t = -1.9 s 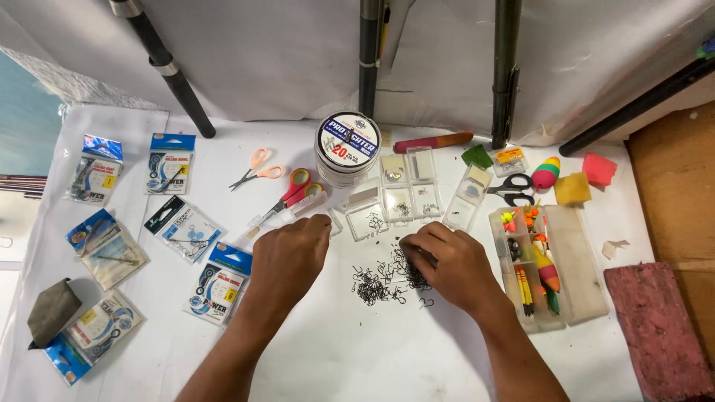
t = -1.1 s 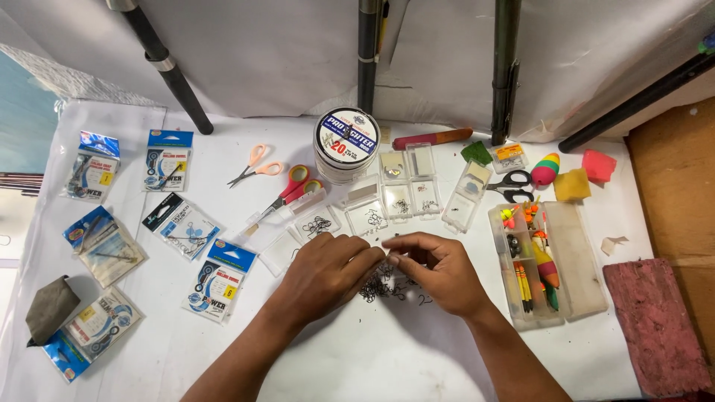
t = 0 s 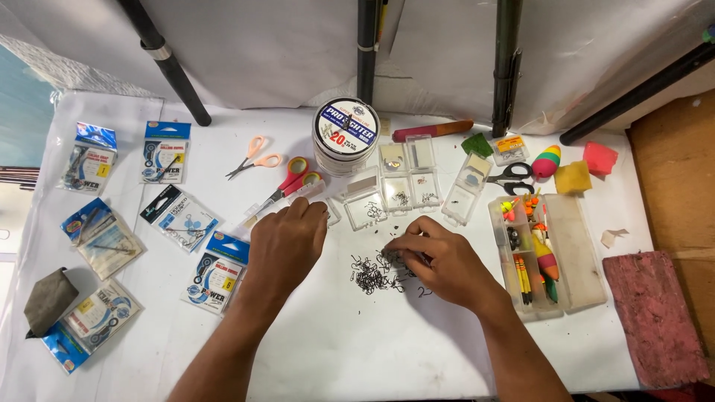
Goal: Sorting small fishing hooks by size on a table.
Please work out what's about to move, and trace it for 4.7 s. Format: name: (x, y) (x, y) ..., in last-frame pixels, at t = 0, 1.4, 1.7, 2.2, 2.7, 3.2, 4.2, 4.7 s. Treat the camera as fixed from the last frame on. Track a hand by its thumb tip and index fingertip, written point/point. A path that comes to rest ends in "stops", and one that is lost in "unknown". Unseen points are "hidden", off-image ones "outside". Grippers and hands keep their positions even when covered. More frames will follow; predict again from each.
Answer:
left hand: (325, 215)/(319, 213) (362, 247)/(364, 250) (378, 243)/(368, 242) (382, 246)/(373, 240) (369, 240)/(367, 233) (365, 245)/(356, 239) (372, 250)/(367, 246) (370, 242)/(371, 228)
right hand: (405, 255)/(391, 251) (403, 260)/(395, 257) (399, 257)/(395, 255) (388, 259)/(383, 252) (394, 262)/(391, 256) (399, 271)/(400, 267) (388, 251)/(386, 243) (379, 245)/(382, 243)

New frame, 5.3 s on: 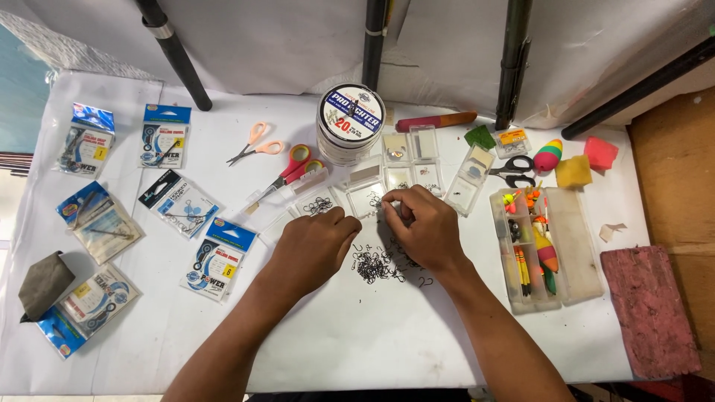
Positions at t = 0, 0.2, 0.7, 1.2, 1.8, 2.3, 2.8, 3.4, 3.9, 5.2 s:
left hand: (353, 234)/(352, 231) (351, 242)/(348, 238) (350, 241)/(342, 244) (328, 238)/(334, 246) (306, 212)/(312, 208) (351, 225)/(352, 223) (356, 231)/(363, 227) (355, 242)/(357, 246) (365, 254)/(364, 255) (366, 245)/(364, 241)
right hand: (387, 202)/(388, 202) (392, 202)/(387, 198) (399, 218)/(395, 208) (396, 223)/(390, 212) (406, 222)/(401, 215) (401, 247)/(394, 242) (397, 261)/(393, 256) (396, 252)/(386, 242) (398, 249)/(386, 237) (399, 241)/(389, 229)

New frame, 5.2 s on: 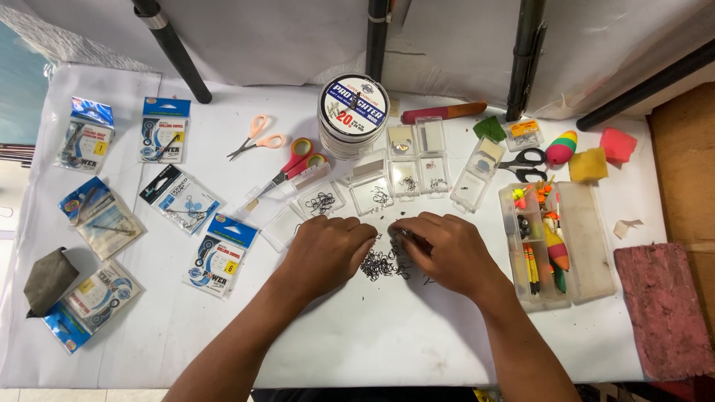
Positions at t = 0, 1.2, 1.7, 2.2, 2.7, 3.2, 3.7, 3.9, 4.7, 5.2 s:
small black fishing hook: hidden hidden (385, 237) (384, 239) (387, 235) (387, 233) (388, 233) (388, 234) (414, 186) hidden
left hand: (370, 242)/(368, 238) (371, 238)/(361, 233) (376, 239)/(370, 235) (376, 239)/(370, 236) (376, 238)/(369, 234) (378, 239)/(369, 234) (379, 243)/(375, 233) (379, 243)/(375, 233) (375, 230)/(369, 224) (375, 232)/(368, 223)
right hand: (404, 239)/(394, 225) (391, 243)/(383, 225) (394, 241)/(389, 227) (389, 245)/(384, 235) (398, 240)/(393, 235) (400, 239)/(394, 233) (399, 236)/(392, 230) (398, 236)/(393, 231) (421, 190)/(419, 187) (395, 226)/(387, 220)

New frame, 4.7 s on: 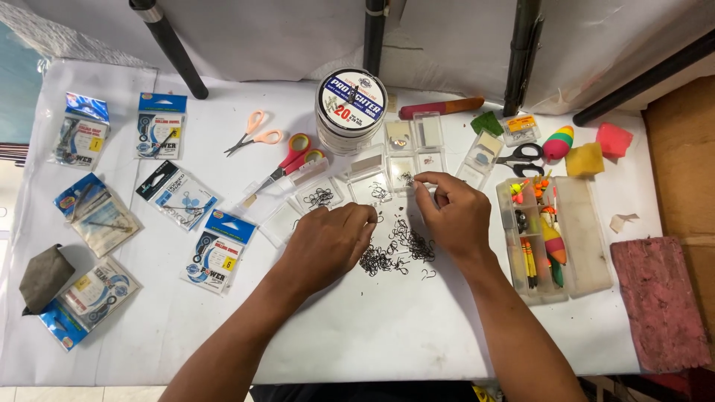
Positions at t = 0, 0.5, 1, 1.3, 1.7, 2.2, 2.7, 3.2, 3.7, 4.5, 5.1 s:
left hand: (372, 225)/(367, 220) (373, 227)/(365, 219) (376, 231)/(366, 223) (369, 213)/(363, 205) (373, 220)/(376, 208) (337, 194)/(327, 197) (323, 196)/(321, 196) (370, 238)/(365, 235) (372, 255)/(364, 245) (365, 259)/(356, 259) (365, 249)/(361, 250)
right hand: (418, 185)/(416, 182) (393, 221)/(385, 215) (390, 231)/(385, 227) (394, 221)/(388, 220) (390, 223)/(386, 222) (396, 219)/(391, 214) (411, 214)/(405, 211) (441, 235)/(423, 233) (435, 246)/(432, 237) (403, 251)/(395, 244) (400, 251)/(393, 244)

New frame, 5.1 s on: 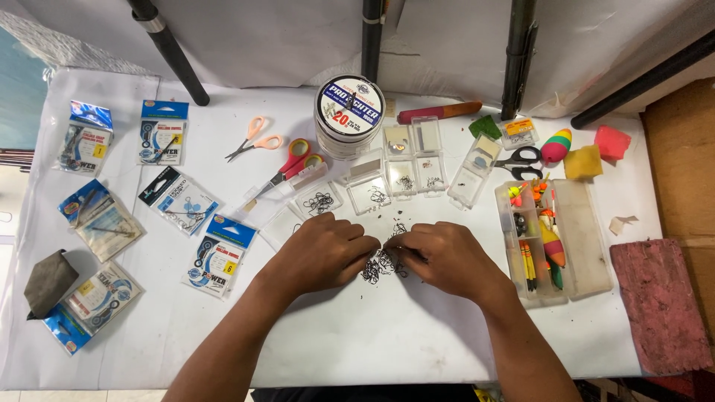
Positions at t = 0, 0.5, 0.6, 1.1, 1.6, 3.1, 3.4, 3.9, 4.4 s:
left hand: (365, 251)/(361, 252) (378, 252)/(363, 254) (377, 252)/(362, 255) (382, 254)/(368, 256) (381, 256)/(371, 255) (361, 236)/(370, 231) (360, 233)/(369, 226) (373, 234)/(380, 227) (382, 238)/(383, 235)
right hand: (401, 253)/(394, 247) (403, 256)/(392, 246) (403, 255)/(393, 247) (403, 254)/(392, 245) (404, 254)/(391, 245) (397, 242)/(398, 234) (389, 247)/(400, 243) (411, 232)/(402, 226) (401, 234)/(388, 228)

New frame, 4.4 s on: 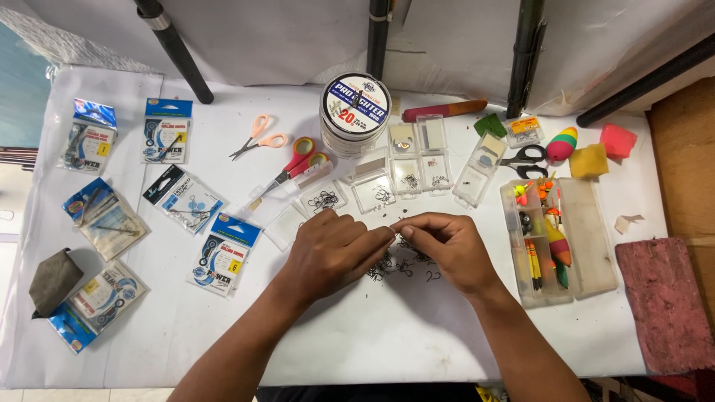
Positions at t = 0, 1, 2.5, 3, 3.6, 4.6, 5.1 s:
left hand: (385, 237)/(387, 234) (326, 199)/(321, 202) (367, 244)/(369, 243) (365, 237)/(369, 235) (369, 235)/(369, 232) (375, 229)/(369, 222) (377, 233)/(373, 228)
right hand: (404, 233)/(391, 227) (403, 248)/(388, 242) (405, 247)/(385, 230) (408, 244)/(386, 221) (405, 242)/(392, 230) (393, 240)/(387, 224) (394, 235)/(391, 229)

